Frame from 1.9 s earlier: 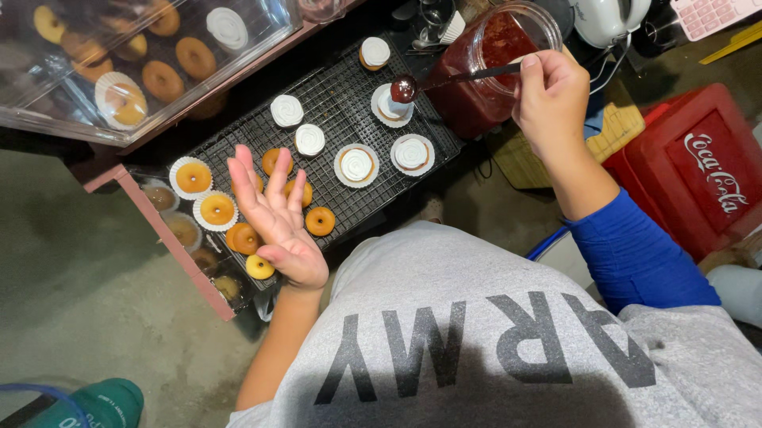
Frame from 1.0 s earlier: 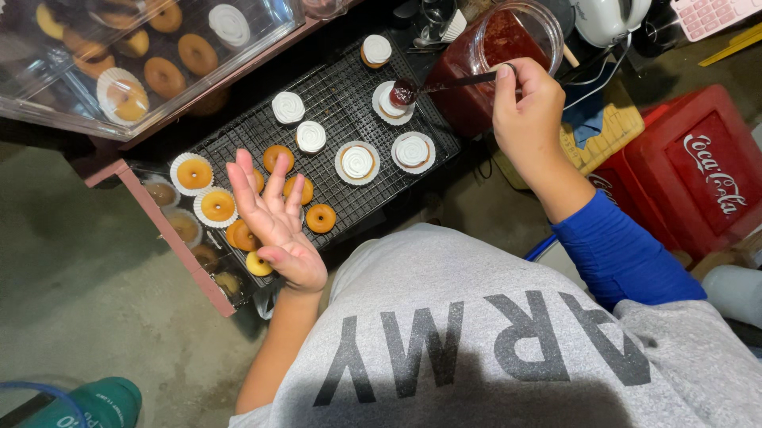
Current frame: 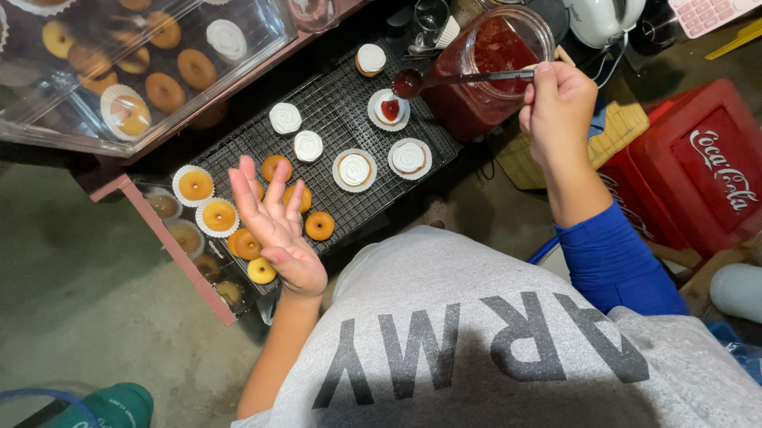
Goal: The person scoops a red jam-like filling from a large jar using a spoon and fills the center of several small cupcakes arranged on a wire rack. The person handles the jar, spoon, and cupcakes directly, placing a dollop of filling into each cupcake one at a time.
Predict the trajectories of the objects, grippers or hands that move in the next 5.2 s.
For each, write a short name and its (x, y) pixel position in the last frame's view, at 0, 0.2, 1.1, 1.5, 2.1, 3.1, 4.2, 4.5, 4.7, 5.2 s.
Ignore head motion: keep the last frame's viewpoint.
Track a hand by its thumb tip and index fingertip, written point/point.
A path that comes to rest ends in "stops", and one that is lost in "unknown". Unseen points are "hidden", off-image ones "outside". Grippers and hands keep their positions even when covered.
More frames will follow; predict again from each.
long black spoon: (469, 78) (470, 78) (551, 61) (514, 80) (516, 92) (514, 97) stops
white-frosted cupcake in paper liner: (388, 109) (388, 109) (388, 109) (388, 109) (379, 117) (371, 123) (365, 122) (365, 124) (361, 128) (359, 130)
left hand: (267, 252)/(234, 171) (271, 247)/(240, 168) (354, 159)/(342, 142) (354, 148)/(337, 124) (357, 153)/(327, 127) (350, 150)/(323, 123) (338, 136)/(317, 111) (338, 136)/(317, 111) (336, 140)/(314, 114) (332, 140)/(314, 115)
right hand: (545, 63)/(529, 81) (546, 68)/(535, 86) (628, 60)/(615, 77) (576, 74)/(562, 84) (557, 94)/(552, 86) (551, 99)/(545, 93) stops

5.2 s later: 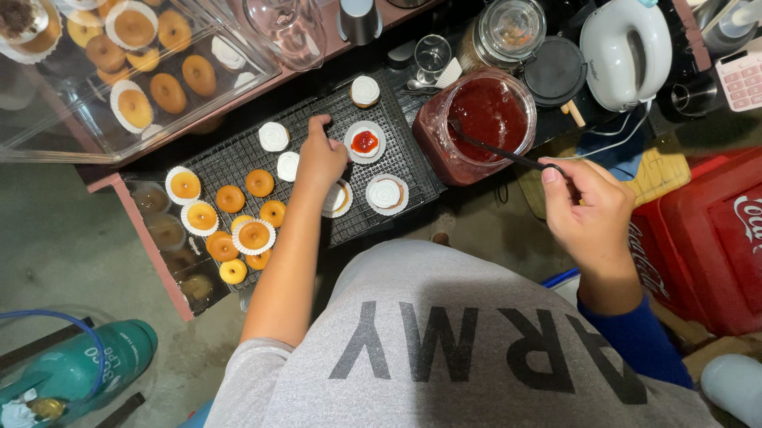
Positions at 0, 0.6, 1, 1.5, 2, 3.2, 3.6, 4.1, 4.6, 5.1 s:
long black spoon: (510, 156) (548, 125) (508, 116) (513, 124) (518, 113) (512, 108) (526, 90) (535, 82) (515, 113) (493, 98)
left hand: (338, 146)/(326, 118) (330, 162)/(321, 139) (310, 156)/(310, 137) (300, 167)/(302, 146) (303, 163)/(304, 142) (308, 165)/(307, 145) (310, 162)/(310, 142) (309, 164)/(309, 144) (309, 163)/(310, 144) (300, 168)/(302, 148)
right hand: (551, 168)/(548, 158) (592, 128)/(584, 123) (513, 100)/(521, 102) (557, 86)/(546, 98) (583, 82)/(571, 90) (567, 69)/(556, 80) (599, 57)/(584, 66) (633, 49)/(614, 58) (572, 117)/(560, 108) (498, 85)/(493, 82)

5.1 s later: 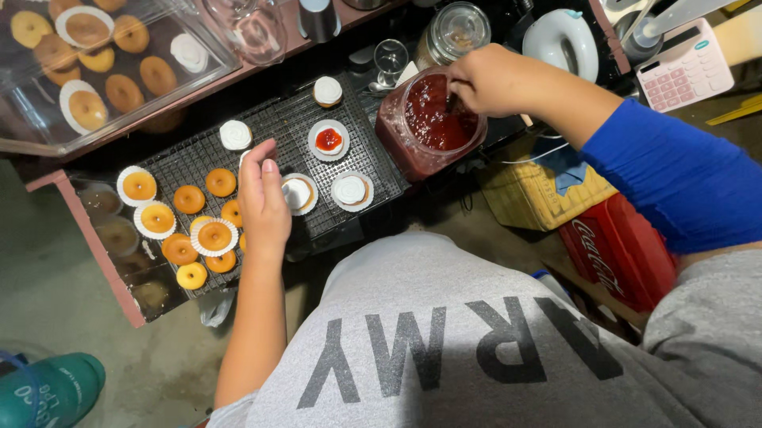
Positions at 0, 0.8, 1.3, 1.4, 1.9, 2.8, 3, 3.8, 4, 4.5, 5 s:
long black spoon: (451, 101) (456, 112) (459, 116) (464, 116) (481, 105) (466, 94) (475, 88) (488, 91) (493, 90) (490, 93) (478, 102)
left hand: (269, 162)/(271, 144) (257, 168)/(261, 150) (259, 164)/(264, 144) (259, 162)/(265, 144) (265, 158)/(271, 140) (286, 152)/(287, 136) (292, 151)/(292, 134) (288, 157)/(291, 139) (287, 153)/(290, 135) (283, 150)/(287, 132) (282, 149)/(287, 132)
right hand: (455, 88)/(451, 87) (462, 89)/(458, 103) (480, 87)/(469, 99) (491, 83)/(479, 96) (522, 71)/(509, 82) (532, 71)/(519, 75) (541, 63)/(529, 68) (559, 53)/(550, 62) (574, 47)/(561, 56) (566, 59)/(555, 68) (542, 69)/(530, 79)

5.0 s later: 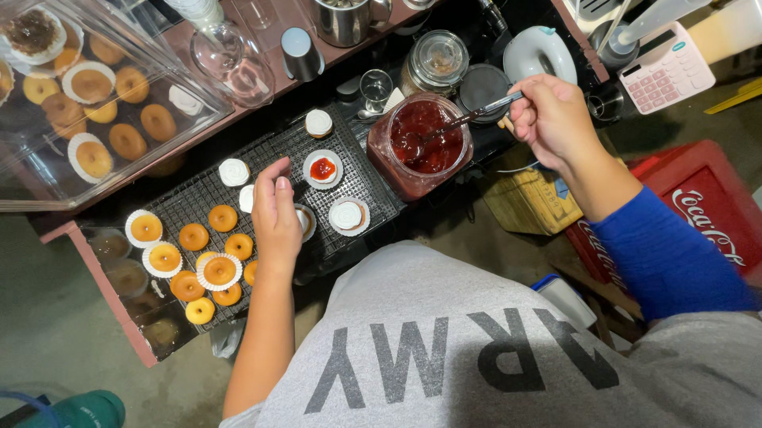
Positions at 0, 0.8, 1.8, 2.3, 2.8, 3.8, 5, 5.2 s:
long black spoon: (467, 118) (459, 116) (462, 144) (462, 138) (453, 124) (488, 116) (363, 198) (364, 199)
left hand: (281, 179)/(285, 162) (281, 184)/(284, 166) (285, 181)/(288, 164) (289, 183)/(290, 164) (286, 187)/(287, 169) (261, 202)/(271, 185) (207, 258)/(223, 236) (209, 259)/(223, 237)
right hand: (526, 83)/(515, 93) (497, 83)/(487, 92) (502, 175)/(494, 162) (509, 134)/(501, 132) (511, 91)/(498, 99) (567, 100)/(555, 103) (407, 193)/(399, 189) (405, 194)/(397, 190)

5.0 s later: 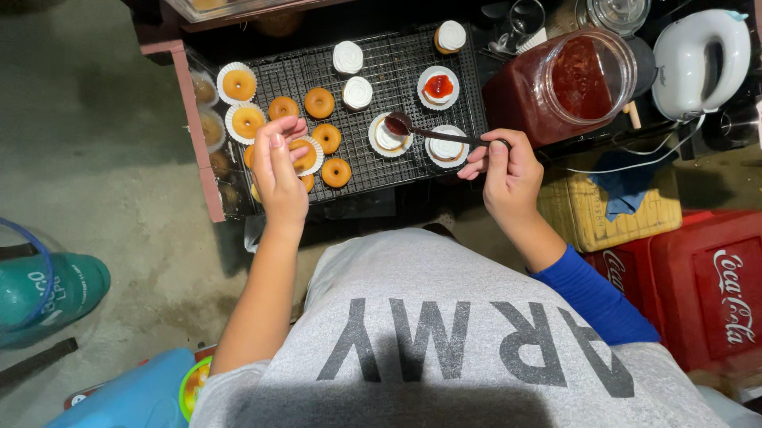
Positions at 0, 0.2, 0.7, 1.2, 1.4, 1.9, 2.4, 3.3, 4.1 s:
long black spoon: (445, 136) (447, 137) (446, 137) (449, 136) (447, 138) (448, 134) (461, 130) (477, 116) (677, 87)
left hand: (275, 135)/(294, 122) (278, 136)/(294, 122) (277, 139)/(294, 125) (279, 138)/(297, 124) (278, 138)/(296, 124) (275, 136)/(293, 122) (272, 136)/(291, 122) (269, 136)/(286, 121) (385, 123)/(395, 112)
right hand: (496, 143)/(486, 138) (494, 144)/(484, 139) (493, 144)/(484, 139) (500, 144)/(491, 138) (496, 145)/(487, 140) (504, 143)/(494, 136) (528, 134)/(514, 132) (550, 126)/(535, 123) (728, 104)/(706, 108)

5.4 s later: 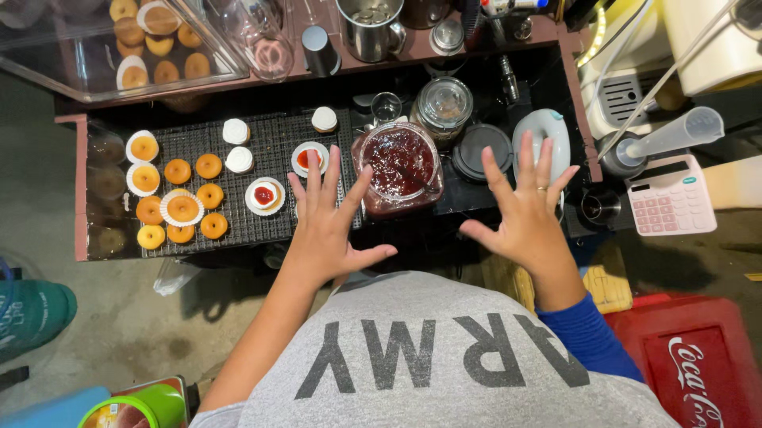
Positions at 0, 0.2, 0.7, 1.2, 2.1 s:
right hand: (458, 229)/(484, 150) (436, 260)/(457, 163) (440, 257)/(467, 149) (447, 249)/(481, 137) (443, 257)/(461, 142)

